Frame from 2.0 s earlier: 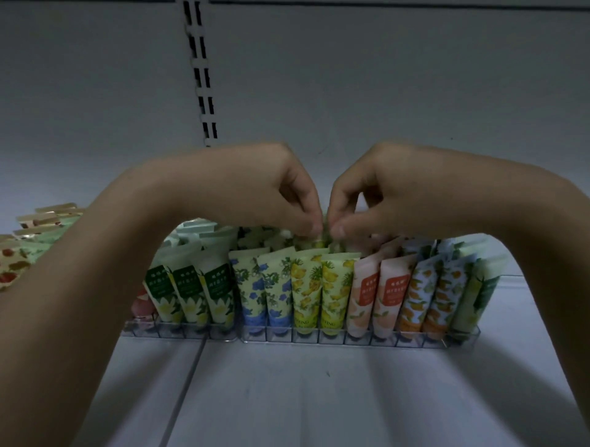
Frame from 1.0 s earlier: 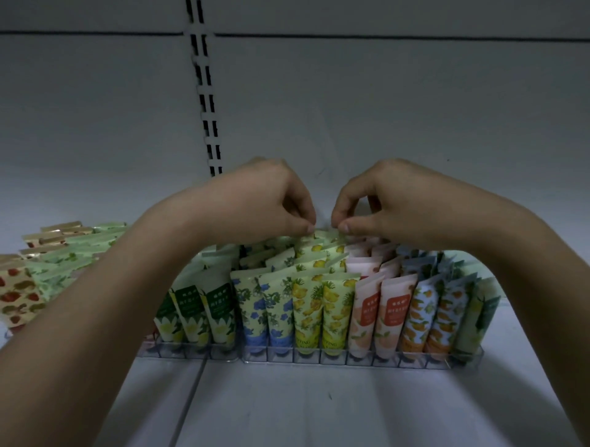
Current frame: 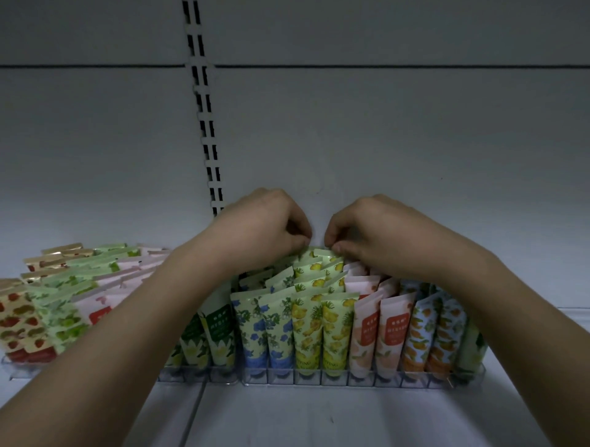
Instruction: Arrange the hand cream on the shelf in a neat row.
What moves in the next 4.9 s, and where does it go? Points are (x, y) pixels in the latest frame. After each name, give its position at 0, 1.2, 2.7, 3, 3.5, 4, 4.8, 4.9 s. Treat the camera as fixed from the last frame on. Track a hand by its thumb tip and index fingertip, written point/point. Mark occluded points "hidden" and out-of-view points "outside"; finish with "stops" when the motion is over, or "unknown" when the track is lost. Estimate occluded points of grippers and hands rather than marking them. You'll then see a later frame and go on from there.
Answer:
left hand: (310, 236)/(315, 233) (309, 243)/(317, 246) (248, 288)/(249, 293) (243, 291)/(249, 291) (240, 246)/(248, 248) (269, 271)/(269, 273) (266, 279)/(271, 273) (264, 279)/(270, 275)
right hand: (329, 244)/(322, 245) (327, 241)/(316, 244) (254, 295)/(261, 298) (262, 298)/(265, 300) (265, 258)/(267, 263) (270, 270)/(266, 269) (267, 276)/(268, 277) (269, 273)/(270, 274)

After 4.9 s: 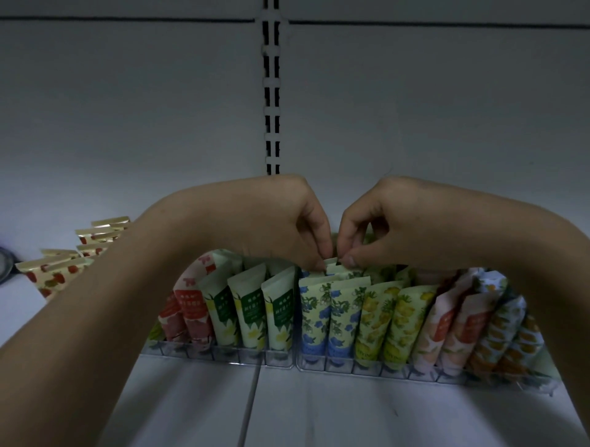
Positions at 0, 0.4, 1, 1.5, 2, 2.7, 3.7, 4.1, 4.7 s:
left hand: (330, 266)/(335, 262) (329, 263)/(337, 259) (323, 245)/(326, 245) (322, 248)/(328, 249) (319, 221)/(328, 217) (317, 228)/(329, 227) (334, 228)/(324, 233) (330, 234)/(337, 236) (317, 215)/(328, 209)
right hand: (337, 260)/(339, 261) (338, 261)/(342, 265) (331, 250)/(331, 250) (333, 254)/(341, 251) (338, 226)/(332, 226) (341, 237)/(331, 232) (342, 239)/(338, 235) (345, 230)/(331, 232) (340, 197)/(330, 199)

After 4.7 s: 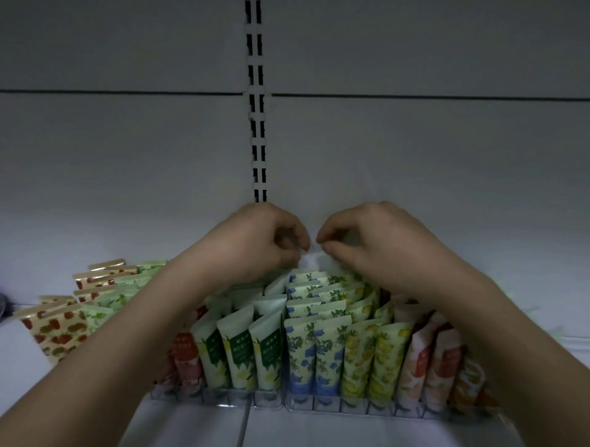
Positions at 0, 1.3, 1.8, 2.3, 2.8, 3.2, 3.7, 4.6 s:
white and dark green hand cream tube: (267, 354) (247, 369) (238, 368) (248, 360) (255, 357) (264, 356) (270, 354) (270, 354)
white and dark green hand cream tube: (239, 350) (232, 355) (226, 356) (226, 356) (226, 356) (234, 353) (239, 352) (239, 352)
left hand: (302, 255)/(312, 250) (229, 313)/(239, 306) (201, 272)/(211, 283) (218, 320)/(210, 313) (228, 297)/(222, 307) (238, 324)/(240, 312) (222, 291)/(224, 289) (237, 286)/(233, 290)
right hand: (322, 240)/(314, 240) (249, 318)/(242, 311) (229, 263)/(224, 271) (217, 325)/(220, 316) (223, 319)/(230, 307) (256, 323)/(249, 316) (237, 281)/(235, 282) (252, 290)/(244, 289)

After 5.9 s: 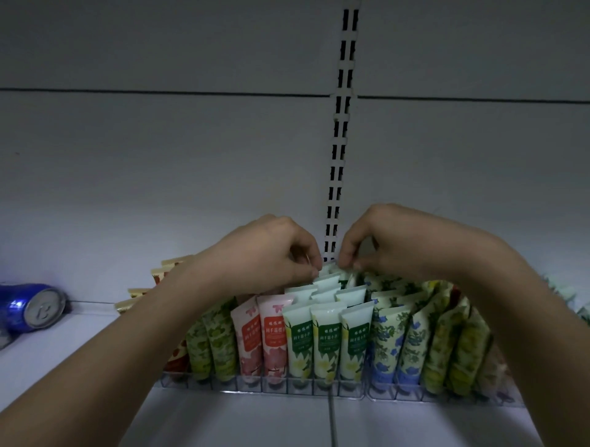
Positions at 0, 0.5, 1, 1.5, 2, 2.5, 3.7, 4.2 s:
left hand: (321, 269)/(325, 269) (324, 273)/(326, 275) (310, 248)/(315, 246) (308, 257)/(311, 257) (302, 254)/(312, 249) (260, 248)/(267, 253) (249, 297)/(251, 297) (262, 247)/(261, 252)
right hand: (348, 264)/(336, 269) (338, 279)/(344, 275) (326, 249)/(325, 249) (313, 259)/(320, 257) (334, 265)/(332, 263) (278, 249)/(282, 256) (259, 298)/(258, 300) (268, 271)/(272, 275)

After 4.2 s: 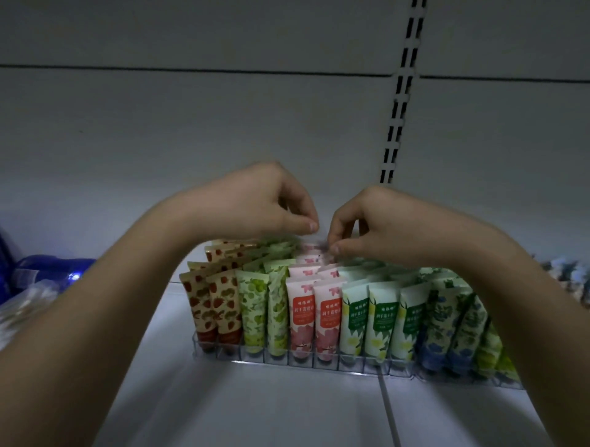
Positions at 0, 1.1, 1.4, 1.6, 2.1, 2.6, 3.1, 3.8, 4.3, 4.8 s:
left hand: (322, 224)/(319, 230) (309, 250)/(313, 250) (310, 246)/(314, 247) (308, 229)/(314, 226) (305, 235)/(312, 232) (303, 231)/(312, 232) (310, 234)/(314, 236) (315, 242)/(316, 246) (306, 222)/(309, 226) (287, 219)/(290, 222)
right hand: (324, 250)/(328, 253) (322, 248)/(327, 251) (319, 248)/(326, 251) (329, 230)/(326, 234) (333, 240)/(327, 245) (342, 243)/(328, 248) (332, 242)/(328, 246) (328, 239)/(327, 244) (319, 244)/(319, 244) (312, 234)/(310, 235)

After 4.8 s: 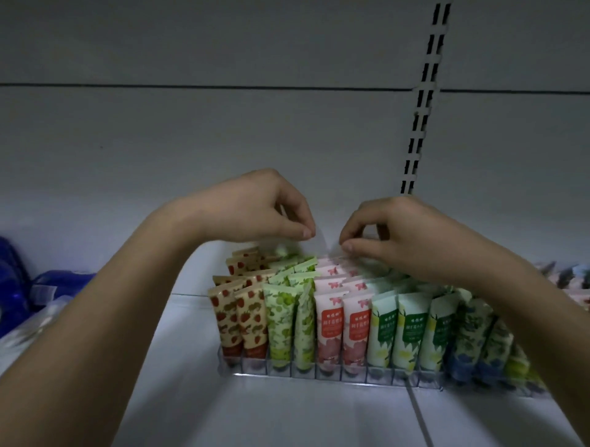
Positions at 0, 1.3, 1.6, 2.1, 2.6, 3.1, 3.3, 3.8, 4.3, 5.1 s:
left hand: (314, 232)/(317, 234) (286, 292)/(286, 288) (289, 253)/(280, 262) (285, 273)/(285, 277) (288, 262)/(289, 268) (288, 257)/(291, 262) (284, 246)/(289, 249) (281, 249)/(284, 251) (283, 248)/(284, 253) (274, 253)/(290, 249)
right hand: (339, 246)/(336, 247) (292, 292)/(300, 289) (294, 259)/(296, 263) (295, 273)/(293, 275) (296, 259)/(299, 265) (296, 259)/(299, 262) (297, 245)/(300, 251) (299, 244)/(297, 244) (299, 248)/(302, 247) (297, 247)/(295, 248)

